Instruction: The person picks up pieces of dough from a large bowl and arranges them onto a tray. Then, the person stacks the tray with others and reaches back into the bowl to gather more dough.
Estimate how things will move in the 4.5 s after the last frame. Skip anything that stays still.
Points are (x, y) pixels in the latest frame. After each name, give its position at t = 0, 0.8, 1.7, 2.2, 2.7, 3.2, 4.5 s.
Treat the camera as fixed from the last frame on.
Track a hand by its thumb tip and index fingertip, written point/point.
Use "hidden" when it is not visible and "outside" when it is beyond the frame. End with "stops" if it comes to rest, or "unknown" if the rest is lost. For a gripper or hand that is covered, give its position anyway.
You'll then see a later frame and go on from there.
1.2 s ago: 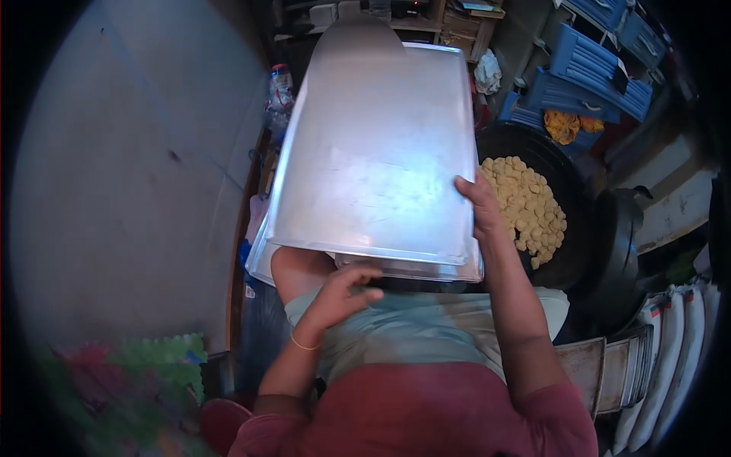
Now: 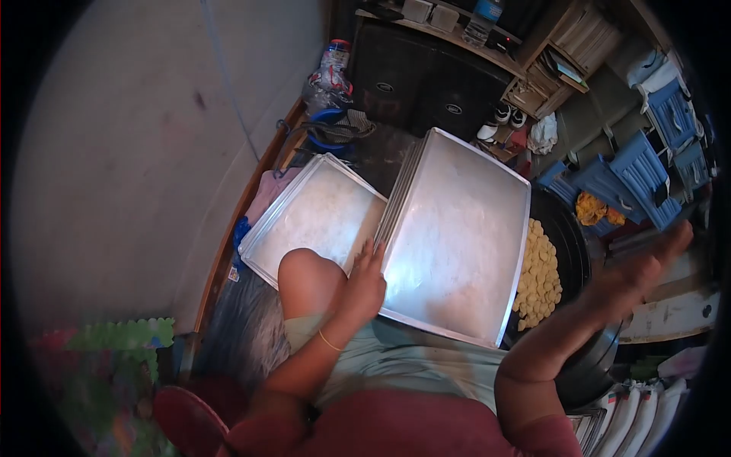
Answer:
left hand: (388, 272)/(384, 243) (385, 210)/(388, 200) (390, 211)/(390, 202) (393, 212)/(391, 207) (397, 210)/(396, 205) (400, 209)/(402, 203) (407, 207)/(403, 195)
right hand: (653, 250)/(671, 215) (445, 206)/(463, 186) (447, 204)/(463, 185) unknown

